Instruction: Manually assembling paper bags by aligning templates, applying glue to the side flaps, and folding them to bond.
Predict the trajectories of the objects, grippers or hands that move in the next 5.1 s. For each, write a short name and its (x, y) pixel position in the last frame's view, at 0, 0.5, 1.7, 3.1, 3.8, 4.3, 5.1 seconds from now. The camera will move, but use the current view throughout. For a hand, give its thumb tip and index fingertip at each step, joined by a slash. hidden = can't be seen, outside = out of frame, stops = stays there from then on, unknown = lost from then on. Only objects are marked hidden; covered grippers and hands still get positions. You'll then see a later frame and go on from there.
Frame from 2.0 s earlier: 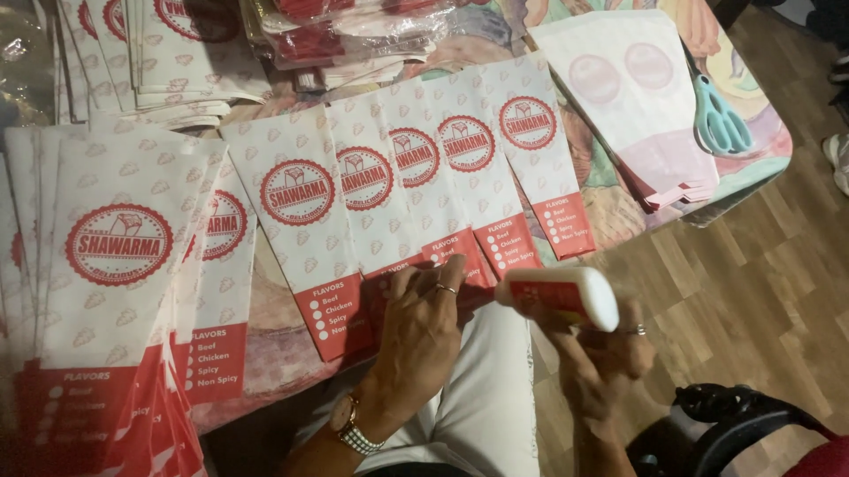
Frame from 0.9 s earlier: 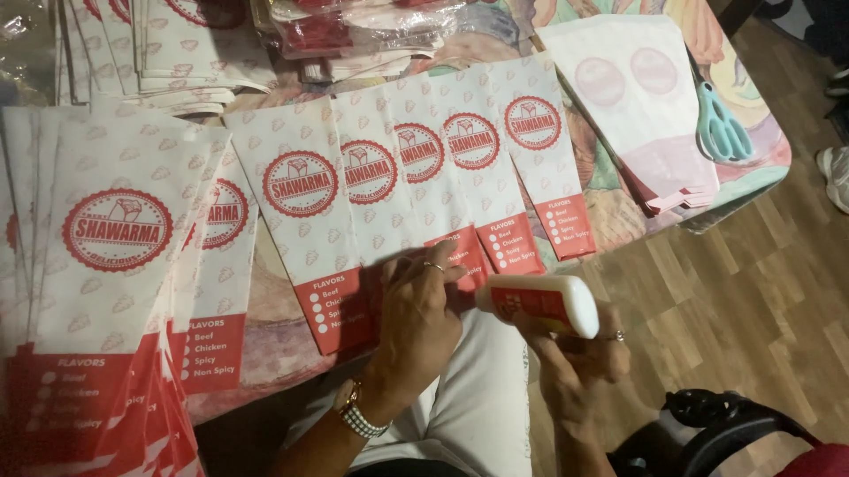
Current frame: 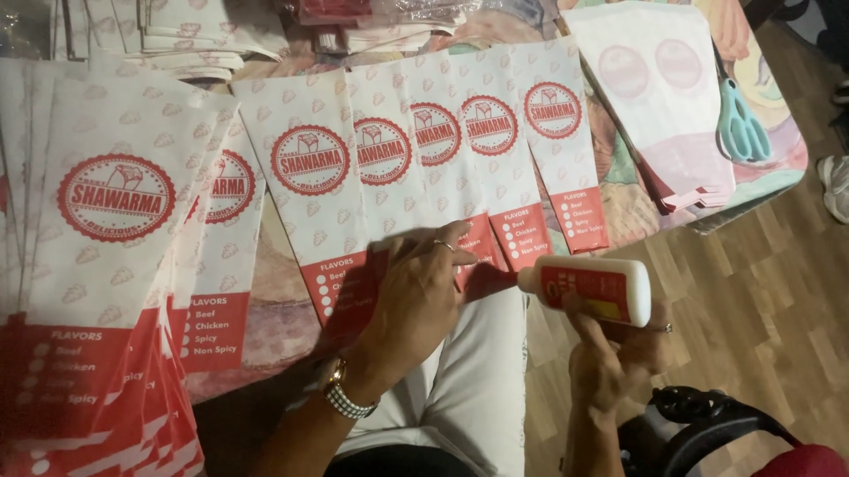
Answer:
white glue bottle with red label: (584, 288) (581, 288) (480, 324) (498, 316) (552, 307) (458, 312) (403, 325)
left hand: (465, 278)/(465, 223) (436, 280)/(464, 224) (375, 333)/(402, 257) (377, 298)/(394, 250) (383, 302)/(401, 262) (347, 336)/(336, 271) (337, 355)/(316, 266)
right hand: (569, 301)/(615, 297) (566, 302)/(614, 305) (484, 325)/(480, 353) (494, 330)/(542, 311) (553, 318)/(589, 304) (453, 325)/(499, 315) (413, 334)/(405, 342)

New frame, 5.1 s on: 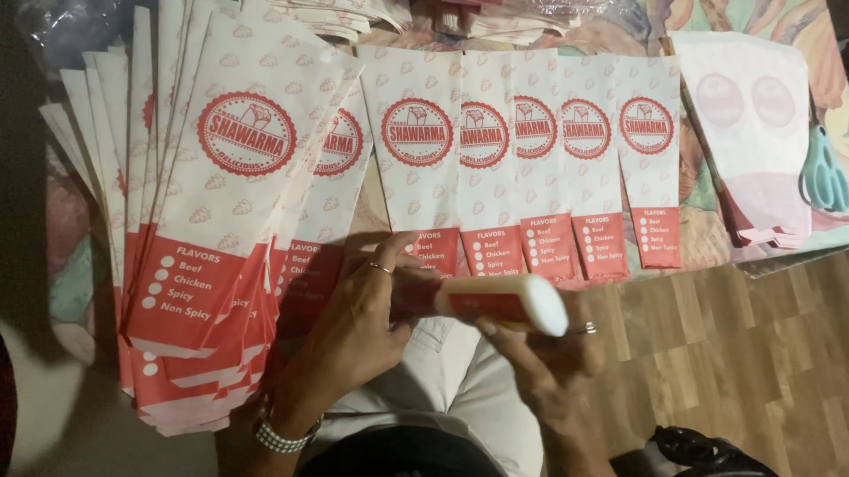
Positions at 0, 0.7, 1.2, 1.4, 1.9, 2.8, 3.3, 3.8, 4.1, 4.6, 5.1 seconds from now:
white glue bottle with red label: (499, 302) (520, 305) (526, 303) (489, 303) (701, 293) (730, 222) stops
red and white shawarma paper bag: (650, 162) (650, 162) (650, 162) (650, 162) (650, 162) (669, 156) (662, 159) (670, 159) (666, 161) (673, 161) (673, 162)
left hand: (414, 323)/(418, 233) (417, 306)/(411, 230) (389, 287)/(414, 230) (390, 299)/(418, 228) (393, 269)/(423, 239) (698, 261)/(711, 252) (677, 257)/(688, 250) (679, 265)/(690, 256) (664, 267)/(689, 246) (674, 266)/(675, 263) (672, 263)/(667, 260)
right hand: (489, 316)/(492, 319) (500, 323)/(553, 316) (510, 322)/(583, 319) (476, 327)/(541, 293) (731, 293)/(706, 278) (717, 257)/(717, 245) (709, 262)/(707, 257) (715, 264)/(718, 251) (697, 262)/(712, 244) (715, 262)/(703, 263) (710, 259)/(700, 256)

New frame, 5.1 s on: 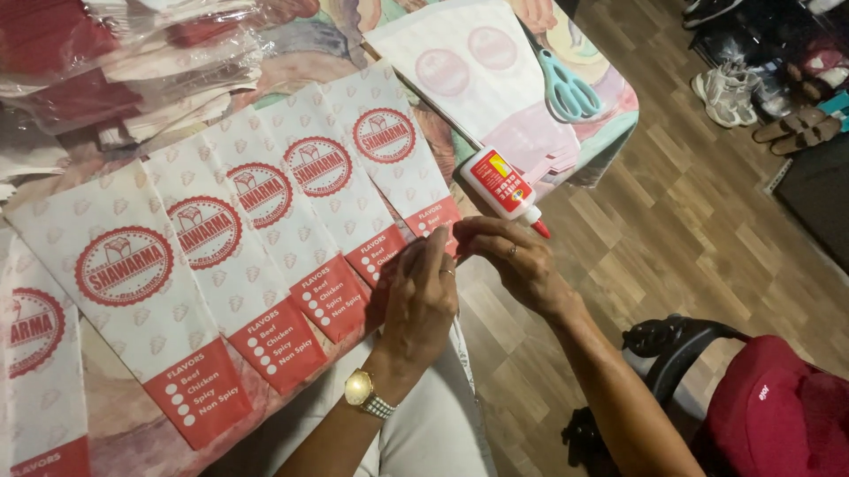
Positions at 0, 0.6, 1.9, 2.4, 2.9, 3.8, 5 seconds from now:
left hand: (450, 260)/(446, 259) (442, 262)/(438, 261) (433, 258)/(435, 245) (388, 297)/(384, 283) (396, 303)/(385, 305) (382, 299)/(375, 291) (327, 345)/(309, 325)
right hand: (464, 249)/(457, 249) (459, 241)/(471, 246) (465, 232)/(470, 227) (399, 288)/(390, 276) (403, 289)/(396, 291) (408, 268)/(412, 262) (388, 293)/(359, 302)

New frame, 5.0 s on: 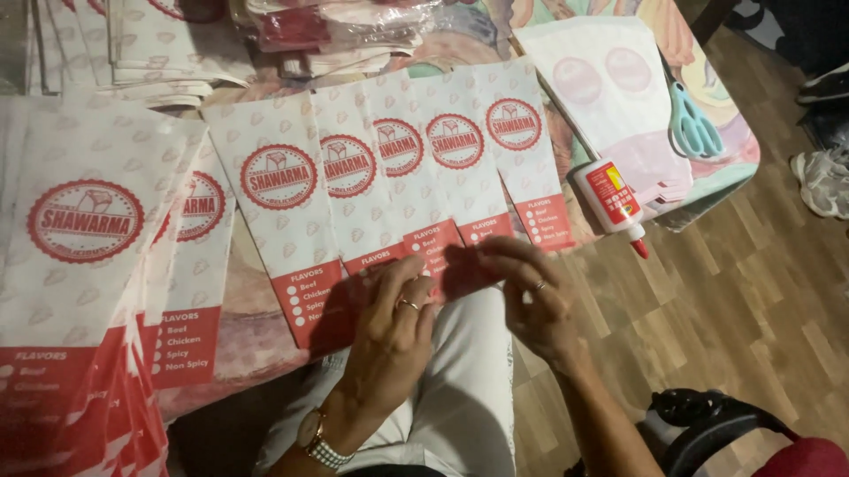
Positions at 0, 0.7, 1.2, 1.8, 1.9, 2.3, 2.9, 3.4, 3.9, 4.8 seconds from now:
left hand: (437, 293)/(430, 269) (441, 301)/(441, 283) (437, 300)/(429, 297) (438, 288)/(431, 292) (435, 284)/(429, 286) (427, 283)/(433, 281) (418, 302)/(434, 287) (378, 330)/(369, 308) (366, 324)/(361, 324) (368, 315)/(357, 313)
right hand: (508, 260)/(484, 260) (460, 293)/(457, 269) (466, 297)/(464, 285) (461, 278)/(476, 282) (449, 277)/(469, 263) (468, 270)/(471, 267) (456, 274)/(467, 266) (445, 289)/(430, 283) (404, 324)/(397, 314) (376, 307)/(400, 289)

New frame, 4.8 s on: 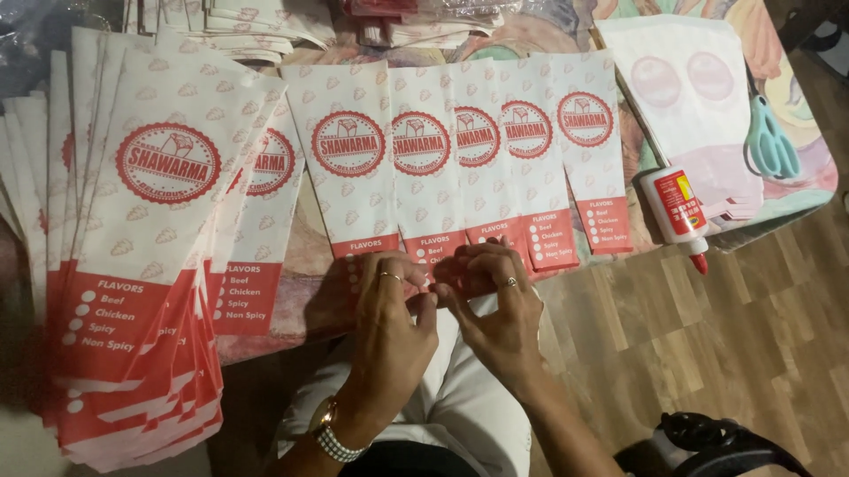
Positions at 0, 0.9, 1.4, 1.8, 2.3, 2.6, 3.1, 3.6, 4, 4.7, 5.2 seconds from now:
left hand: (426, 291)/(420, 287) (419, 294)/(427, 282) (355, 317)/(353, 306) (352, 322)/(347, 300) (348, 325)/(348, 317) (346, 318)/(341, 319) (359, 306)/(335, 307) (344, 307)/(336, 300) (379, 298)/(342, 286) (354, 315)/(342, 294) (549, 275)/(552, 257)
right hand: (439, 284)/(465, 269) (456, 280)/(467, 278) (480, 273)/(468, 272) (381, 326)/(375, 301) (385, 324)/(376, 312) (385, 313)/(385, 311) (380, 301)/(393, 308) (361, 302)/(382, 289) (399, 290)/(400, 288) (575, 245)/(576, 234) (570, 264)/(575, 257)

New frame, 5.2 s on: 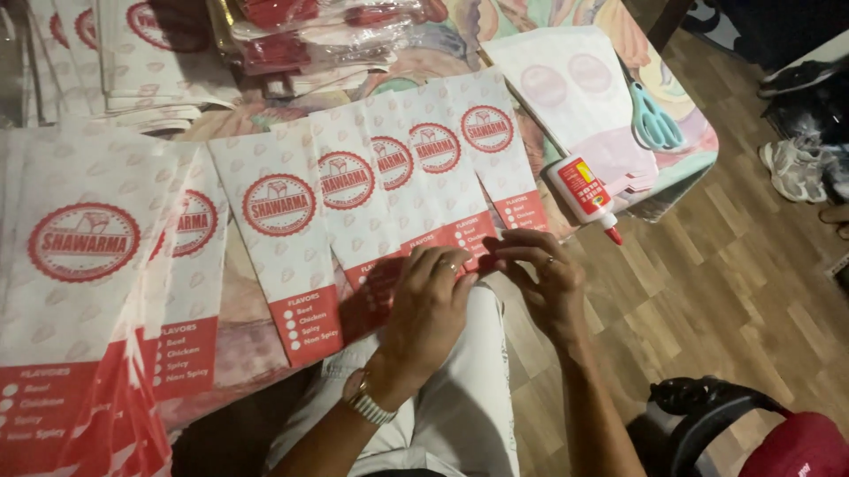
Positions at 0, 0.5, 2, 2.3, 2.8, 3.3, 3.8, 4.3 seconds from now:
left hand: (474, 274)/(472, 257) (472, 272)/(468, 251) (448, 288)/(436, 269) (428, 293)/(435, 267) (547, 235)/(537, 217) (519, 239)/(526, 221) (395, 298)/(387, 290) (379, 320)/(375, 300)
right hand: (492, 260)/(494, 254) (488, 255)/(489, 245) (455, 268)/(458, 254) (472, 263)/(463, 250) (551, 227)/(561, 213) (543, 230)/(550, 217) (476, 285)/(478, 266) (399, 302)/(394, 282)

